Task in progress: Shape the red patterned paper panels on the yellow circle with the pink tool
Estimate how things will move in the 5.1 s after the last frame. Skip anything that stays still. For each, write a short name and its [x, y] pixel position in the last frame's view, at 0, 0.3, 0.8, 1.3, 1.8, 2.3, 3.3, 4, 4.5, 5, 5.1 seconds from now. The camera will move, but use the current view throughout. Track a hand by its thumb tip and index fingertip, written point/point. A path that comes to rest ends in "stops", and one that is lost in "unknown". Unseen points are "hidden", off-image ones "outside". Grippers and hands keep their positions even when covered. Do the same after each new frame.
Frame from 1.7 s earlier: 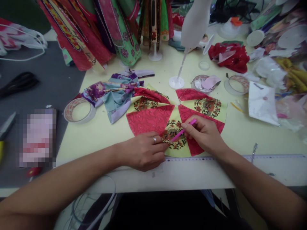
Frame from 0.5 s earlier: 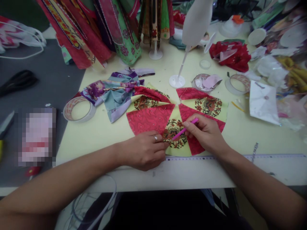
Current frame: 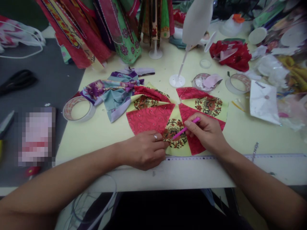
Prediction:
pink pen-shaped tool: [186, 129] [189, 125] [190, 125] [194, 123] [196, 122] [196, 122] [221, 106] [204, 120] [194, 135] stops
left hand: [164, 157]/[159, 156] [165, 157]/[160, 155] [165, 156]/[162, 154] [166, 156]/[161, 154] [165, 153]/[161, 153] [165, 156]/[161, 155] [167, 148]/[173, 146] [163, 130]/[164, 130] [161, 127]/[165, 126] [162, 130]/[167, 127] [162, 130]/[168, 127]
right hand: [185, 122]/[187, 127] [192, 118]/[192, 123] [193, 119]/[192, 122] [197, 116]/[196, 120] [199, 116]/[198, 120] [199, 116]/[199, 119] [237, 102]/[225, 102] [209, 126]/[202, 116] [203, 142]/[195, 133] [203, 139]/[197, 130] [204, 139]/[197, 130]

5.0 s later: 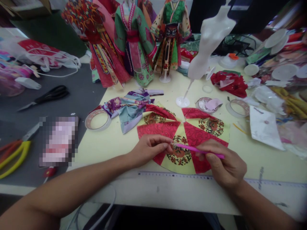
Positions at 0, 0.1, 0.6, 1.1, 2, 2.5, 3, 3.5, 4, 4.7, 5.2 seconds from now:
pink pen-shaped tool: [198, 150] [198, 150] [199, 151] [200, 151] [209, 138] [208, 137] [211, 142] [206, 148] [204, 150] [204, 149] [204, 147]
left hand: [169, 145]/[174, 142] [169, 146]/[174, 143] [170, 147]/[174, 144] [170, 147]/[174, 145] [170, 155]/[175, 153] [171, 158]/[176, 155] [170, 157]/[175, 153] [171, 157]/[173, 155] stops
right hand: [206, 157]/[200, 148] [207, 157]/[201, 148] [207, 157]/[201, 148] [209, 156]/[201, 149] [216, 142]/[211, 135] [215, 140]/[209, 134] [218, 147]/[213, 141] [212, 152]/[207, 147] [209, 152]/[203, 150] [208, 149]/[203, 148] [208, 147]/[204, 147]

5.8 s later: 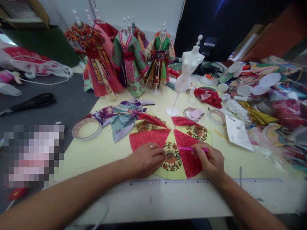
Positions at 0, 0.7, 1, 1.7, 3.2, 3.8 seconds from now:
pink pen-shaped tool: [192, 149] [192, 147] [192, 147] [192, 148] [215, 133] [291, 153]
left hand: [163, 162]/[165, 161] [166, 163]/[169, 160] [176, 162]/[172, 160] [177, 158]/[174, 158] [177, 161]/[176, 158] [177, 161]/[178, 159]
right hand: [196, 148]/[193, 149] [196, 144]/[193, 147] [196, 146]/[193, 149] [197, 147]/[193, 150] [231, 132]/[221, 134] outside/[296, 151]

